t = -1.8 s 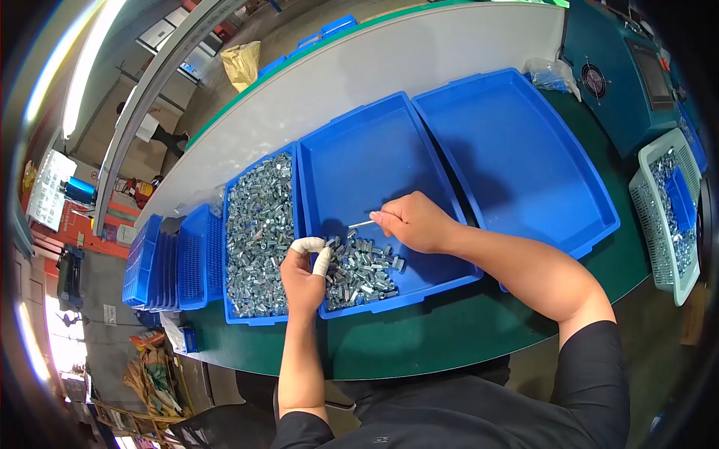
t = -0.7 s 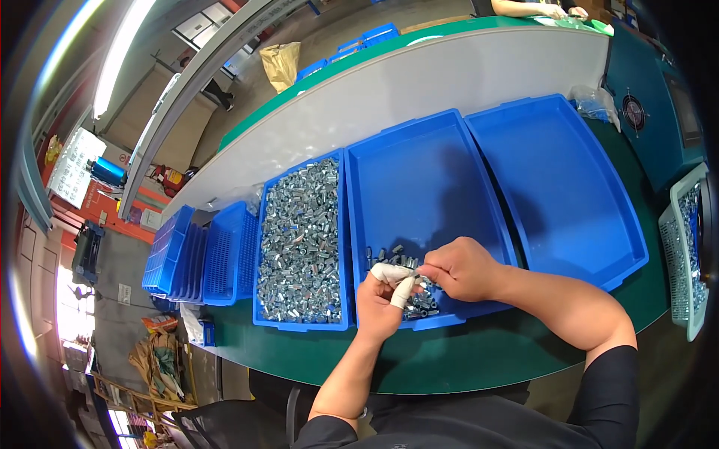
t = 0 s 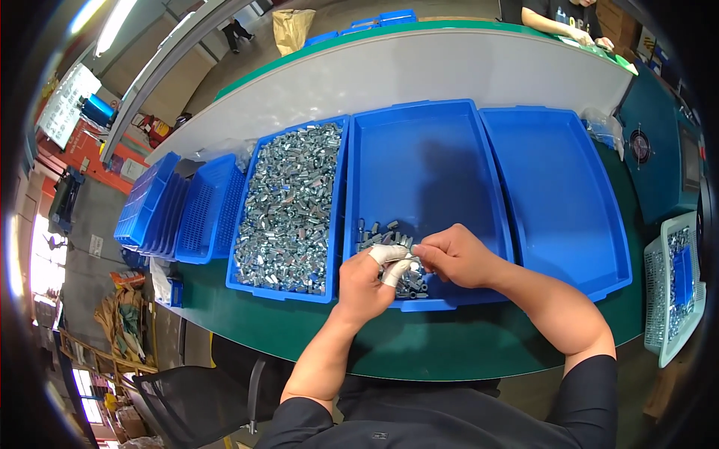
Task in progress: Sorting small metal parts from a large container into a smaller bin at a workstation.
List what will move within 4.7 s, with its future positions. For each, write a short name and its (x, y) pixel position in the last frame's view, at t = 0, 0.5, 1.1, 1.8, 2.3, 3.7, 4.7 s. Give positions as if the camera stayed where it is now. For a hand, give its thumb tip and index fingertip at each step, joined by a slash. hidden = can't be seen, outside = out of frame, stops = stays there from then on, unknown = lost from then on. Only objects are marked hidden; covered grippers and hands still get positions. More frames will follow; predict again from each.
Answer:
thin metal gauge pin: (412, 250) (409, 226) (406, 233) (405, 249) (415, 263) (411, 244) (420, 267)
small metal sleeve: hidden hidden (373, 235) (391, 250) (409, 264) hidden hidden
small metal sleeve: hidden hidden hidden hidden hidden (369, 239) (415, 269)
left hand: (404, 256)/(401, 250) (388, 250)/(393, 230) (363, 240)/(367, 224) (388, 254)/(385, 242) (407, 273)/(405, 265) (372, 248)/(368, 233) (411, 273)/(408, 265)
right hand: (415, 246)/(431, 269) (424, 219)/(436, 245) (422, 224)/(434, 250) (417, 246)/(434, 259) (417, 264)/(434, 276) (426, 238)/(436, 253) (421, 264)/(433, 272)

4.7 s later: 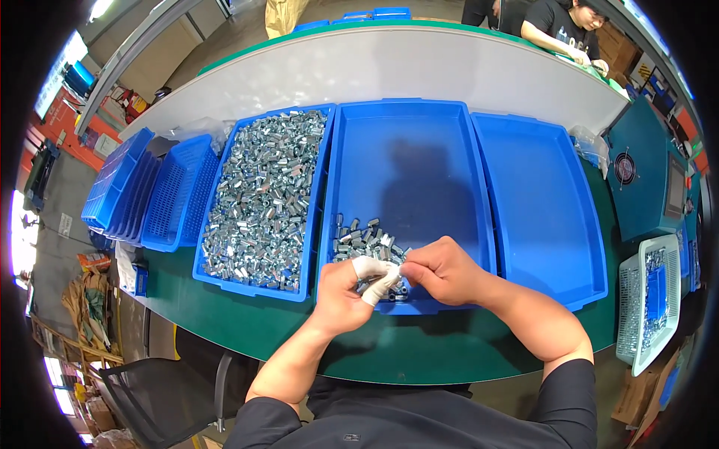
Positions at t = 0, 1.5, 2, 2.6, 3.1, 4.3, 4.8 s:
thin metal gauge pin: (401, 268) (390, 241) (388, 257) (399, 263) (391, 240) (393, 242) (392, 247)
small metal sleeve: hidden (366, 240) (372, 258) (393, 268) hidden hidden hidden
left hand: (392, 275)/(389, 266) (353, 250)/(359, 239) (373, 265)/(371, 251) (396, 277)/(392, 265) (323, 232)/(326, 223) (364, 259)/(373, 243) (362, 250)/(362, 237)
right hand: (403, 266)/(414, 275) (407, 240)/(416, 258) (403, 254)/(413, 264) (401, 262)/(419, 283) (408, 234)/(418, 258) (409, 236)/(419, 261) (409, 243)/(420, 263)

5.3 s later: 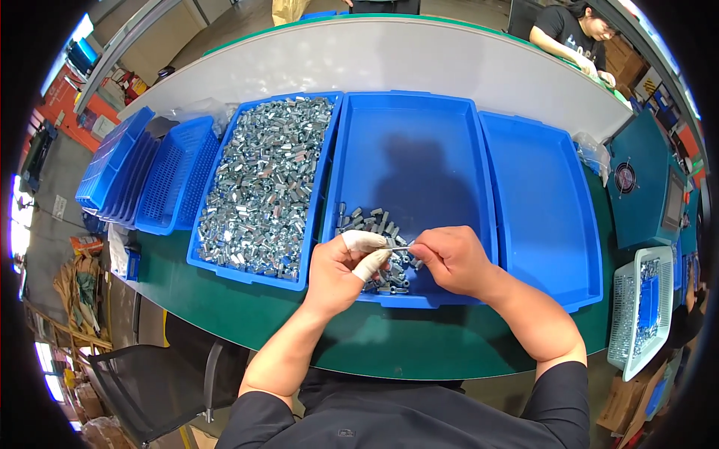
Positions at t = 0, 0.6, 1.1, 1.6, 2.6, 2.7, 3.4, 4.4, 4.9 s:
thin metal gauge pin: (400, 248) (407, 259) (400, 232) (402, 208) (395, 202) (396, 202) (402, 202) (389, 233) (397, 254)
small metal sleeve: (386, 248) (401, 262) hidden hidden hidden hidden hidden hidden hidden
small metal sleeve: hidden hidden hidden hidden hidden hidden hidden (372, 231) (391, 256)
left hand: (382, 252)/(383, 241) (396, 267)/(396, 258) (335, 231)/(336, 221) (378, 230)/(384, 209) (396, 271)/(405, 261) (390, 270)/(398, 261) (383, 232)/(395, 220) (366, 234)/(366, 222) (388, 262)/(387, 254)
right hand: (413, 248)/(422, 253) (410, 260)/(424, 273) (416, 230)/(424, 253) (420, 207)/(423, 232) (416, 204)/(421, 227) (416, 204)/(420, 227) (421, 202)/(424, 228) (404, 236)/(419, 248) (401, 256)/(413, 267)

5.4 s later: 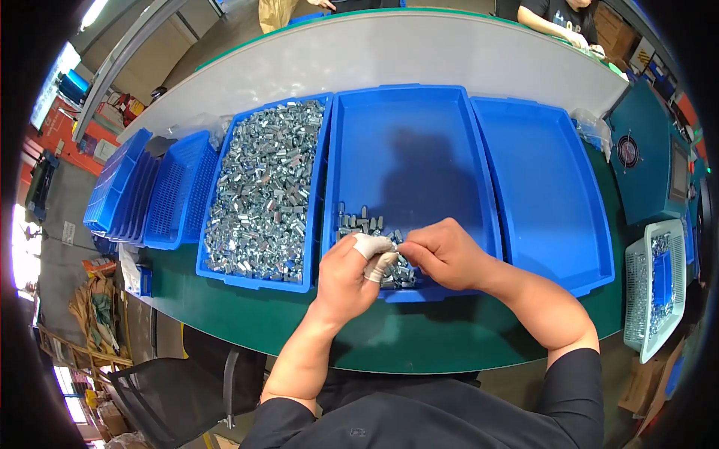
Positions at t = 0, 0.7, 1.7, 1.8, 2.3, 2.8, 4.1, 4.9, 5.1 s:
thin metal gauge pin: (398, 246) (385, 228) (378, 249) (379, 249) (387, 250) (393, 250) (381, 226) (380, 251) (381, 251)
small metal sleeve: (393, 248) (276, 218) hidden hidden hidden hidden hidden hidden hidden
small metal sleeve: hidden hidden (357, 250) (359, 251) (373, 252) (388, 252) hidden hidden hidden
left hand: (394, 254)/(389, 244) (284, 228)/(275, 219) (350, 253)/(350, 241) (351, 254)/(351, 242) (369, 251)/(369, 246) (387, 257)/(385, 249) (305, 253)/(301, 234) (360, 257)/(364, 243) (364, 257)/(363, 243)
right hand: (402, 247)/(418, 260) (405, 228)/(425, 242) (398, 248)/(418, 255) (398, 249)/(418, 256) (401, 249)/(425, 253) (399, 251)/(418, 259) (403, 224)/(417, 244) (396, 251)/(413, 261) (396, 251)/(415, 260)

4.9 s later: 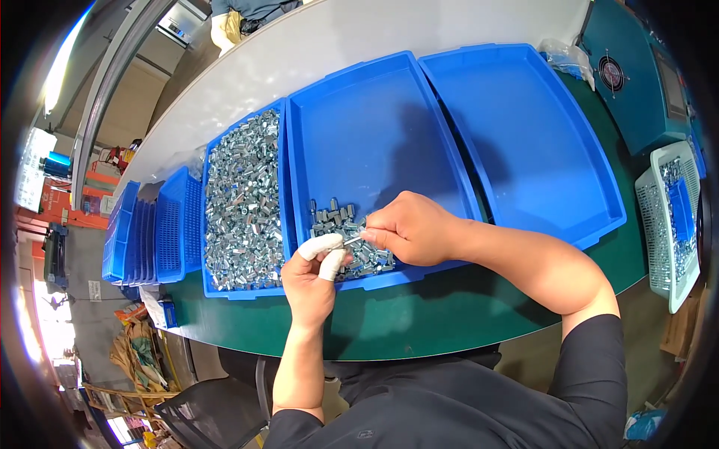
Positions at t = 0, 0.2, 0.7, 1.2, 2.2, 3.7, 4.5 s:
thin metal gauge pin: (353, 240) (353, 240) (361, 236) (371, 228) (355, 224) (365, 233) (356, 214)
small metal sleeve: (340, 245) (338, 245) (350, 240) (369, 233) hidden hidden hidden
left hand: (338, 250)/(338, 235) (340, 248)/(336, 235) (346, 239)/(340, 234) (368, 237)/(362, 232) (295, 246)/(286, 233) (353, 238)/(351, 230) (277, 240)/(265, 229)
right hand: (367, 236)/(391, 242) (367, 236)/(392, 241) (375, 229)/(397, 230) (373, 227)/(394, 240) (373, 213)/(393, 229) (369, 228)/(389, 235) (373, 206)/(389, 223)

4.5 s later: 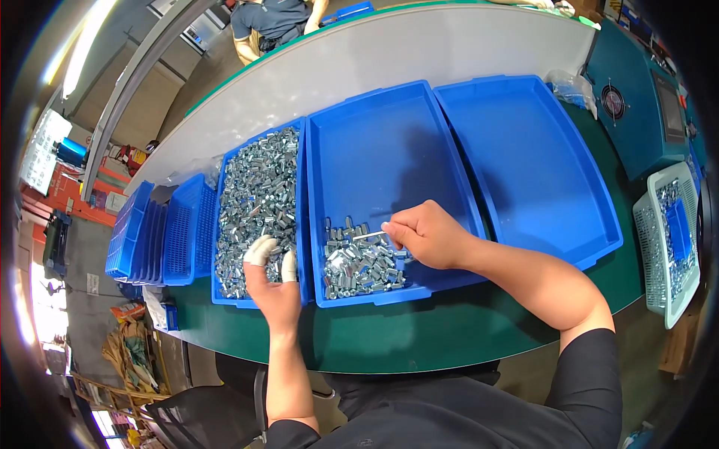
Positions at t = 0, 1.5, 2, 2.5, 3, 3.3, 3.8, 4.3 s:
thin metal gauge pin: (370, 235) (365, 249) (374, 253) (376, 256) (364, 242) (364, 242) (365, 253) (375, 251)
small metal sleeve: hidden (344, 254) (368, 255) (370, 261) hidden hidden hidden hidden
small metal sleeve: hidden hidden hidden hidden hidden (338, 257) (352, 257) (370, 254)
left hand: (291, 254)/(281, 243) (341, 256)/(335, 248) (367, 260)/(361, 252) (368, 262)/(365, 256) (338, 266)/(334, 250) (339, 266)/(336, 254) (345, 258)/(346, 247) (368, 256)/(366, 249)
right hand: (386, 228)/(400, 245) (381, 239)/(400, 252) (379, 255)/(401, 260) (380, 254)/(399, 269) (383, 234)/(402, 249) (381, 233)/(399, 250) (379, 248)/(400, 256) (381, 249)/(402, 258)

